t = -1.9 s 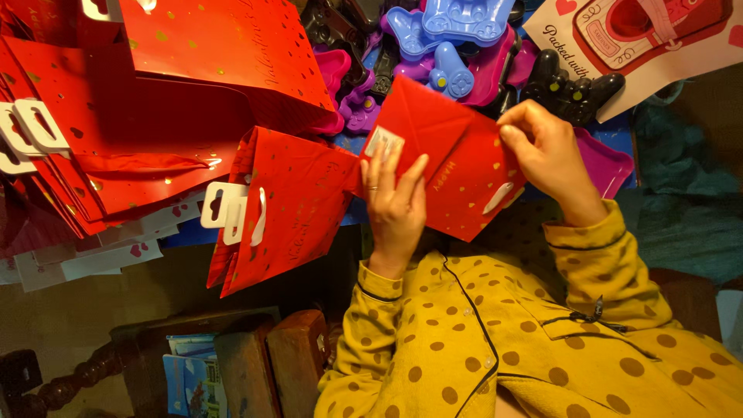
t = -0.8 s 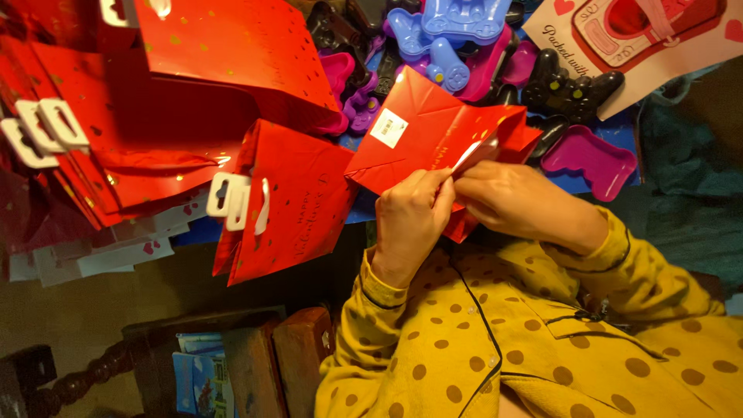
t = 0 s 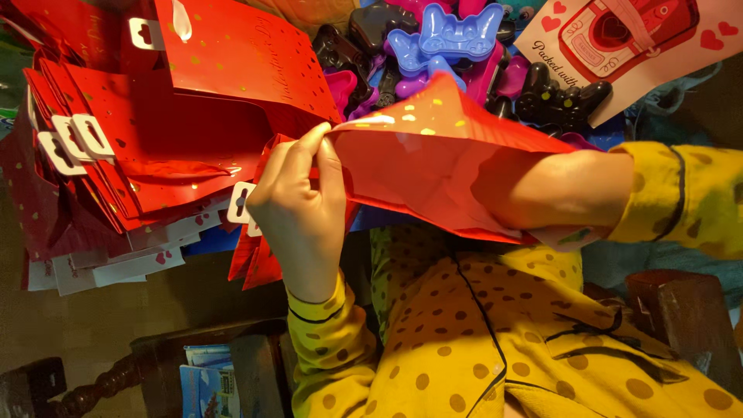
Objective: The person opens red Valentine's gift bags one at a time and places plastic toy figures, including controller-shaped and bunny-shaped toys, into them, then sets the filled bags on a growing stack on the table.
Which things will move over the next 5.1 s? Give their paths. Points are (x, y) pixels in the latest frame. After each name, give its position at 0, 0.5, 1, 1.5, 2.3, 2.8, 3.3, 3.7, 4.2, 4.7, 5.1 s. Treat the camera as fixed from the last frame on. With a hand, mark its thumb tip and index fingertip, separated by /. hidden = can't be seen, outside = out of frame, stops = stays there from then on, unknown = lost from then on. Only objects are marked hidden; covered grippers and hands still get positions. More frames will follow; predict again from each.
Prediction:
small red gift bag with white ribbon: (439, 163) (409, 174) (416, 169) (424, 170) (419, 178) stops
pink controller-shaped toy: hidden outside outside outside (400, 96) (400, 100) (397, 126) (392, 130) (397, 134) (402, 142) (442, 127)
left hand: (323, 142)/(322, 128) (349, 171)/(352, 160) (389, 198)/(370, 143) (389, 190)/(376, 149) (412, 171)/(424, 141) (418, 165)/(412, 152) (417, 155)/(414, 129) (406, 167)/(400, 159) (381, 236)/(365, 214) (364, 181)/(342, 160) (420, 210)/(395, 196)
right hand: (523, 233)/(528, 223) (480, 139)/(456, 132) unknown

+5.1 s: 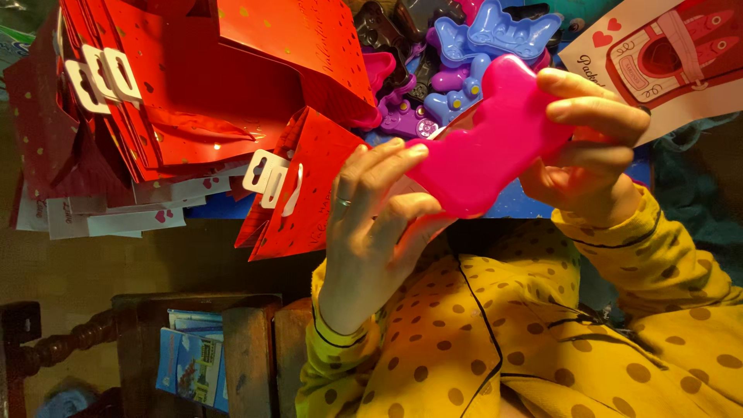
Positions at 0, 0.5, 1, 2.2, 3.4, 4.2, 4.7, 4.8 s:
small red gift bag with white ribbon: (416, 186) (443, 200) (463, 189) (440, 187) (477, 179) (378, 191) (475, 229) (566, 234)
bunch of red gift bags with white ribbons: (300, 183) (300, 183) (300, 183) (300, 183) (300, 183) (305, 166) (481, 180) (614, 162)
pink controller-shaped toy: (492, 137) (458, 154) (456, 181) hidden hidden hidden hidden hidden
left hand: (449, 215)/(429, 198) (403, 192)/(392, 177) (426, 181)/(428, 148) (425, 202)/(407, 172) (429, 201)/(427, 181) (321, 230)/(271, 216) (386, 217)/(363, 212) (466, 182)/(440, 170)
right hand: (501, 142)/(559, 144) (511, 152)/(517, 127) (489, 179)/(448, 156) (463, 166)/(454, 144) (500, 170)/(478, 154) (368, 157)/(355, 140) (507, 179)/(508, 115) (591, 188)/(590, 140)

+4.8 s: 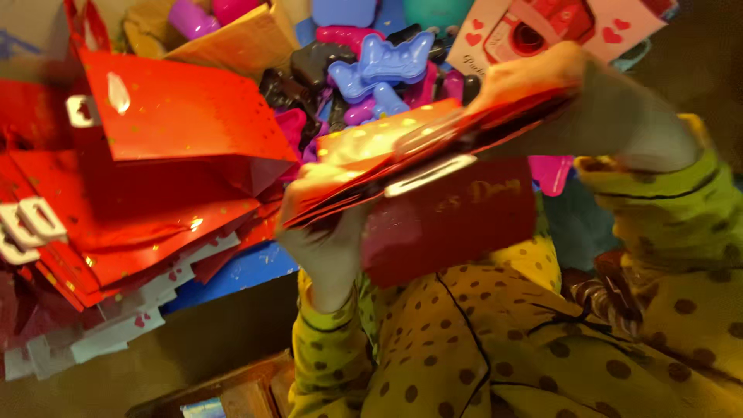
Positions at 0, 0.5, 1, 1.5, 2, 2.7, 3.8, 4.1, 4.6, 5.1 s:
small red gift bag with white ribbon: (447, 209) (703, 210) (643, 163) (625, 148) (606, 134) stops
bunch of red gift bags with white ribbons: (389, 145) outside (656, 125) (628, 125) (589, 130) (589, 130) hidden hidden hidden hidden
large red Valentine's gift bag: (186, 116) (186, 116) (186, 116) (186, 116) (186, 116) (186, 116) (186, 116) (186, 116) (208, 105) (160, 124)
stack of flat red gift bags: hidden hidden hidden hidden hidden (272, 209) (272, 209) (272, 198) (263, 192) (253, 185)
left hand: (377, 188)/(348, 185) (598, 130)/(551, 55) (693, 170)/outside (606, 233)/(632, 199) (611, 224)/(637, 195) (386, 156)/(386, 139) (277, 218)/(259, 212) (265, 207)/(253, 197) (256, 105)/(230, 134) (140, 138)/(182, 159)
right hand: (485, 156)/(466, 115) (731, 173)/outside unknown

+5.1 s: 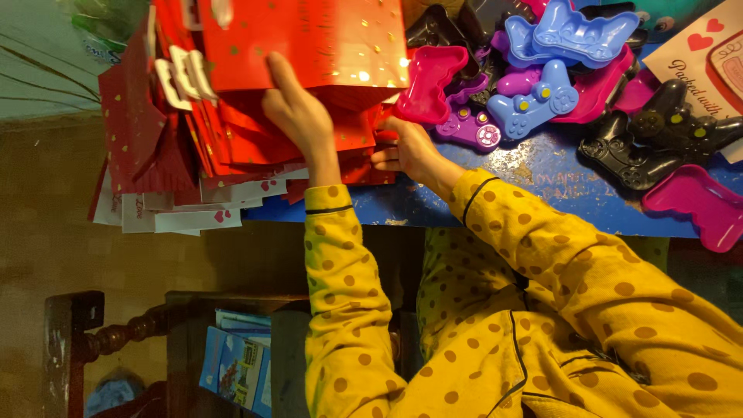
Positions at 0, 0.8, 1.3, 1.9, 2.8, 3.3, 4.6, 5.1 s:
large red Valentine's gift bag: (304, 44) (277, 38) (273, 36) (340, 45) (392, 55) stops
stack of flat red gift bags: (369, 139) (405, 89) (405, 74) (530, 129) (517, 165) (478, 210) (540, 192) (474, 235)
small red gift bag with red ribbon: hidden hidden hidden hidden hidden hidden (505, 227) (475, 242)
left hand: (278, 52)/(303, 89) (242, 66)/(267, 82) (241, 68)/(266, 88) (315, 65)/(326, 89) (524, 237)/(505, 193) (446, 235)/(449, 208) (454, 191)/(441, 170) (497, 193)/(505, 161)
right hand: (377, 109)/(371, 116) (404, 117)/(400, 118) (399, 116)/(398, 121) (594, 181)/(587, 168) (567, 226)/(563, 204) (513, 230)/(538, 167) (572, 239)/(582, 199) (537, 278)/(527, 257)

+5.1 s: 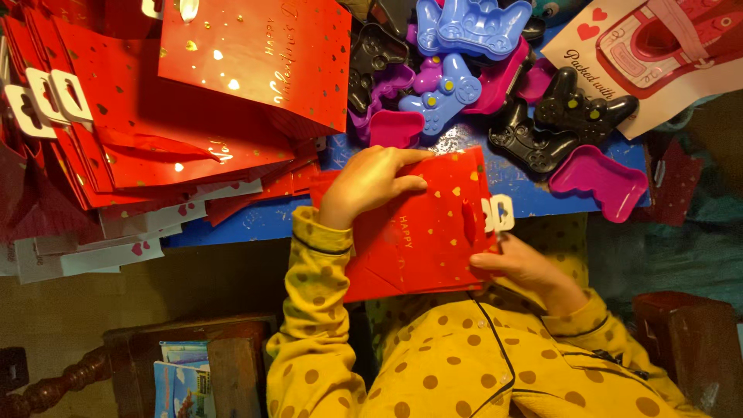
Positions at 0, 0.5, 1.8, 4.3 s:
stack of flat red gift bags: (406, 226) (376, 238) (377, 213) (377, 213)
small red gift bag with red ribbon: (412, 232) (379, 246) (374, 228) (423, 227)
left hand: (423, 182)/(428, 150) (430, 230)/(407, 199) (413, 222)/(404, 212) (350, 204)/(374, 173)
right hand: (475, 258)/(466, 238) (443, 266)/(435, 260) (483, 237)/(473, 236) unknown

